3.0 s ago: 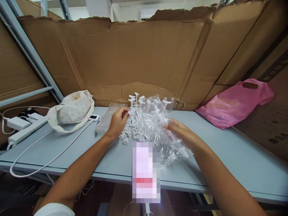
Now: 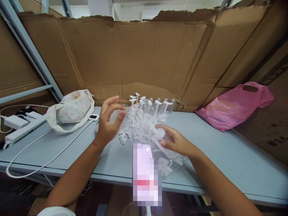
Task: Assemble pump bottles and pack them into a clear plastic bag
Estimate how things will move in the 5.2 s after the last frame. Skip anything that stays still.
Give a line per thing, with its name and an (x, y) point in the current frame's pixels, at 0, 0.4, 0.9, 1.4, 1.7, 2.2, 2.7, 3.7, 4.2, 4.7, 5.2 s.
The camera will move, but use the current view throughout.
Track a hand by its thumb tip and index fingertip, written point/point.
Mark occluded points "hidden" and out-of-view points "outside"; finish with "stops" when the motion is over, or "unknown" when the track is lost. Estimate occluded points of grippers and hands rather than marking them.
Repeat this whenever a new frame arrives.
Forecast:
clear plastic bag with pump parts: (157, 144) (157, 151) (160, 152) (166, 149) (166, 149) (166, 150) (166, 149) (159, 145) (159, 145) (159, 139) (161, 129)
left hand: (127, 113)/(126, 112) (123, 124)/(131, 119) (121, 124)/(132, 114) (127, 138)/(127, 131) (127, 140)/(128, 130) (125, 143)/(126, 133) (127, 139)/(129, 139) (125, 118)/(127, 117) (127, 121)/(133, 119) (121, 113)/(123, 110) (130, 137)/(135, 132)
right hand: (159, 142)/(153, 130) (159, 154)/(150, 141) (163, 155)/(151, 144) (168, 143)/(158, 133) (168, 142)/(158, 133) (168, 143)/(157, 133) (168, 143)/(157, 133) (157, 142)/(151, 135) (156, 142)/(151, 136) (160, 132)/(156, 127) (167, 130)/(160, 121)

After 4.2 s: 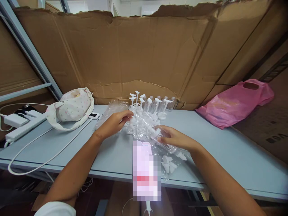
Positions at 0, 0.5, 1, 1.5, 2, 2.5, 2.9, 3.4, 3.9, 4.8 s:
clear plastic bag with pump parts: (159, 143) (159, 136) (161, 127) (160, 128) (158, 142) (156, 139) (147, 152) (145, 160) (147, 157) (151, 162)
left hand: (127, 119)/(133, 117) (121, 111)/(123, 108) (131, 134)/(135, 129) (130, 127)/(132, 128) (127, 111)/(125, 110) (132, 113)/(129, 106) (140, 123)/(145, 119) (140, 120)/(143, 120) (137, 119)/(139, 119) (141, 123)/(138, 123)
right hand: (156, 140)/(151, 133) (160, 130)/(156, 124) (167, 128)/(160, 119) (163, 127)/(158, 120) (158, 139)/(151, 130) (158, 132)/(154, 125) (157, 137)/(151, 133) (159, 124)/(155, 125) (162, 122)/(158, 113) (163, 123)/(159, 123)

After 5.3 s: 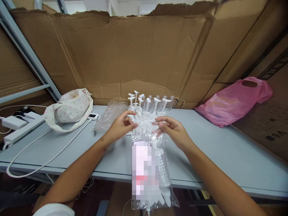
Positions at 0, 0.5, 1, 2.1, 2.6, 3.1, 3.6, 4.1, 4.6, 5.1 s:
clear plastic bag with pump parts: (151, 163) (154, 176) (158, 176) (159, 176) (160, 176) (161, 175) (166, 167) (168, 160) (168, 155) (166, 156)
left hand: (138, 124)/(136, 116) (143, 136)/(141, 137) (141, 138)/(139, 141) (143, 138)/(144, 140) (143, 139)/(143, 142) (144, 139)/(143, 142) (141, 136)/(141, 139) (139, 134)/(139, 137) (138, 130)/(138, 134) (141, 129)/(140, 134)
right hand: (159, 123)/(156, 121) (147, 134)/(144, 132) (148, 133)/(151, 137) (147, 136)/(148, 137) (146, 137)/(147, 137) (145, 138)/(148, 141) (154, 128)/(156, 132) (161, 122)/(163, 126) (165, 119)/(167, 122) (165, 119)/(165, 121)

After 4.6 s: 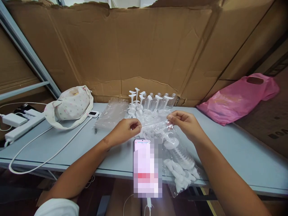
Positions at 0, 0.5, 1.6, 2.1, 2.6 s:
clear plastic bag with pump parts: (170, 153) (167, 154) hidden (203, 122) (198, 114)

